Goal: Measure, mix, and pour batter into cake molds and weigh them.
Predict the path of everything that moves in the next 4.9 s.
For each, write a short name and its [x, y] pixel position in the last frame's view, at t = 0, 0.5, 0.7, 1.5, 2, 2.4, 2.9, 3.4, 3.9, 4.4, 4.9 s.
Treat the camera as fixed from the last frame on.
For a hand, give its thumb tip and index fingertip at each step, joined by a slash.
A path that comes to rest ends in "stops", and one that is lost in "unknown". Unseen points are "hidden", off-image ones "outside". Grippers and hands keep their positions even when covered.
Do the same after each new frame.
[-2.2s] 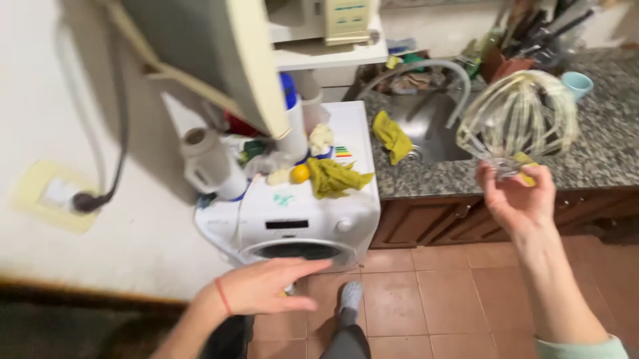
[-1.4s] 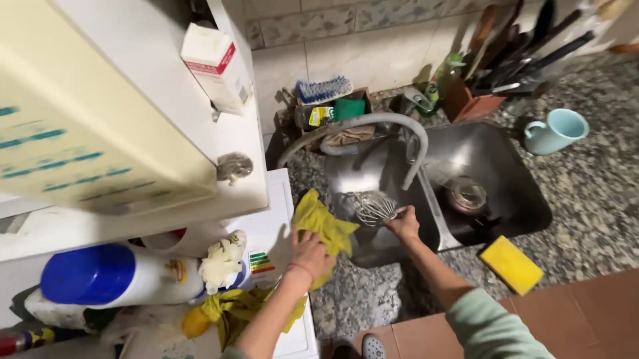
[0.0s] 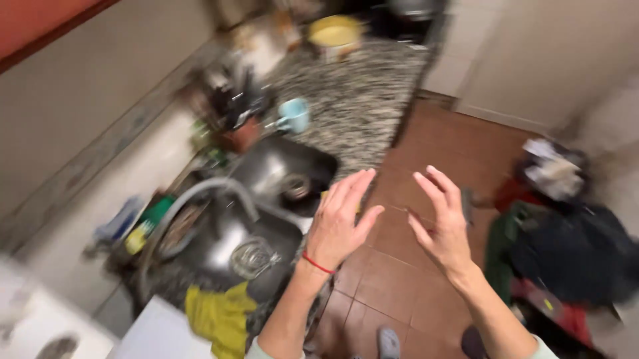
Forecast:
left hand: [378, 207]/[369, 168] outside unknown

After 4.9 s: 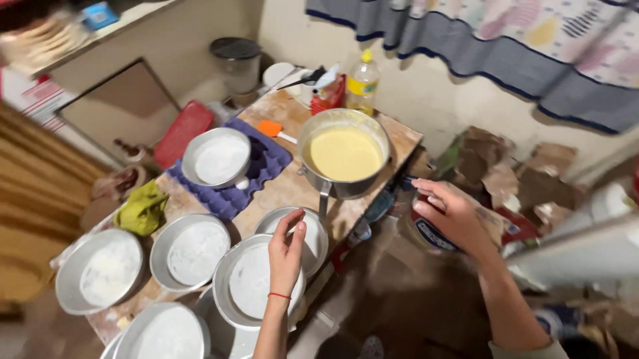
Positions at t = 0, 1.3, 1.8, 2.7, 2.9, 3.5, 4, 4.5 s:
steel mixing bowl of batter: [343, 153] [341, 158] [351, 179] [342, 200] [343, 199] [346, 196] [347, 204] [343, 212]
round floured cake pan: [216, 157] [216, 157] [216, 157] [216, 157] [216, 157] [264, 136] [325, 149] [351, 153]
left hand: [302, 224]/[302, 212] [350, 196]/[350, 206] [394, 203]/[383, 210] [389, 222]/[375, 226] [389, 221]/[371, 225] [393, 218]/[386, 222] [393, 230]/[384, 233] [386, 244]/[378, 247]
right hand: [419, 207]/[416, 184] [366, 131]/[355, 126] [355, 141]/[342, 140] [321, 148]/[307, 153] [253, 144]/[256, 150] [297, 137]/[294, 147] [352, 155]/[354, 158] [375, 146]/[373, 154]

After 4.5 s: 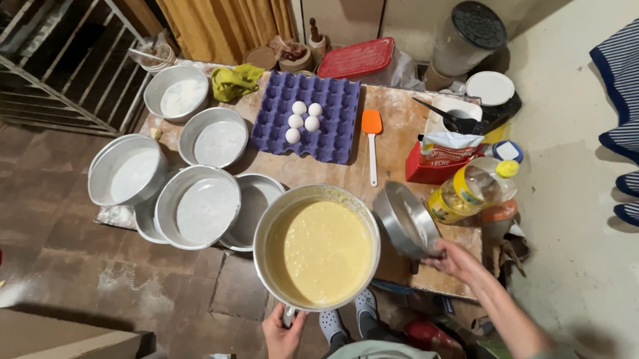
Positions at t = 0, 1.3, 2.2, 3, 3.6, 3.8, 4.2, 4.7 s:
round floured cake pan: [407, 219] [401, 230] [416, 232] stops
orange spatula with white handle: [371, 144] [371, 144] [383, 164] [309, 207] [300, 216] [348, 219] [349, 261] [346, 222]
left hand: [305, 310]/[298, 302] [306, 306]/[302, 299] [285, 304]/[296, 314] [285, 295]/[296, 310] [319, 317]/[265, 278] [317, 312]/[261, 277] stops
right hand: [436, 243]/[427, 245] [428, 217]/[426, 210] [390, 190]/[386, 192] [343, 193]/[323, 187] [333, 206]/[308, 203] [375, 213]/[361, 202] [380, 234]/[364, 244] [370, 215]/[356, 200]

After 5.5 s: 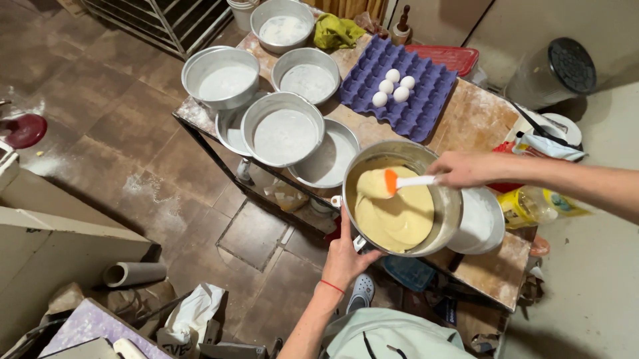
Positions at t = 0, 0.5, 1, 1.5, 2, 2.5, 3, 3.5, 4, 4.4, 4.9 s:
orange spatula with white handle: [400, 182] [369, 178] [400, 166] [384, 210] [411, 160] [384, 217] [379, 159] [374, 210] [371, 190] [417, 187] [419, 169]
right hand: [438, 183]/[424, 183] [401, 181]/[399, 171] [451, 163]/[419, 154] [413, 205]/[413, 199] [441, 164]/[444, 163] [415, 208]/[425, 199] [414, 155]/[419, 155] [407, 196]/[385, 187] [387, 197]/[389, 191] [452, 167]/[437, 160] [440, 176]/[440, 167]

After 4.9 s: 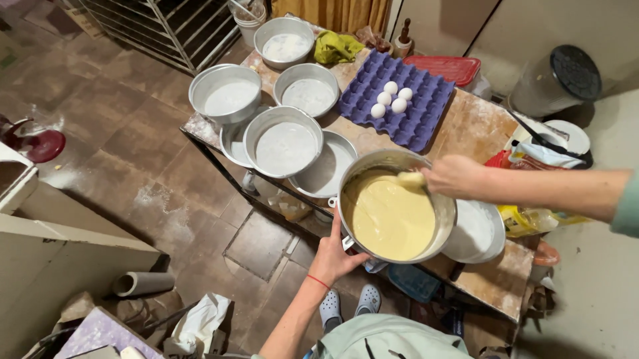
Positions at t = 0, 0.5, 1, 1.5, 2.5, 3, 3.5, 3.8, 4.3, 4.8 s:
orange spatula with white handle: [415, 178] [416, 249] [412, 197] [383, 201] [422, 186] [402, 226] [441, 207] [417, 240] [386, 172] [366, 211]
right hand: [436, 185]/[436, 177] [442, 243]/[425, 251] [446, 198]/[426, 189] [401, 201]/[389, 199] [446, 187]/[450, 185] [427, 211]/[413, 210] [476, 203]/[476, 198] [441, 235]/[428, 242] [409, 176]/[403, 165] [401, 198]/[371, 201]

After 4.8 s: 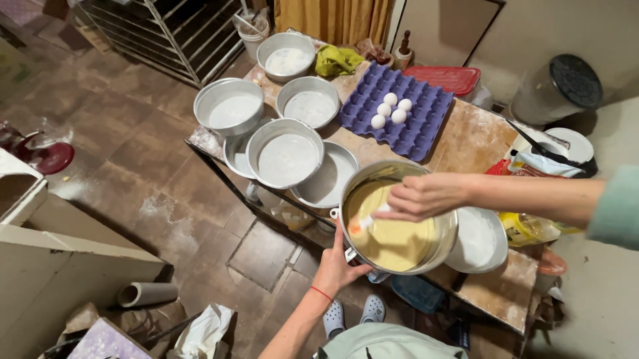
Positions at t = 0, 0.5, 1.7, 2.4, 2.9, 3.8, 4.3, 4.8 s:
orange spatula with white handle: [367, 220] [417, 208] [398, 203] [412, 182] [385, 193] [418, 186] [402, 186] [409, 230]
right hand: [402, 207]/[372, 210] [423, 219]/[438, 210] [408, 204]/[407, 202] [464, 171]/[457, 168] [402, 194]/[408, 193] [479, 167]/[460, 160] [425, 182]/[431, 175] [423, 219]/[428, 219]

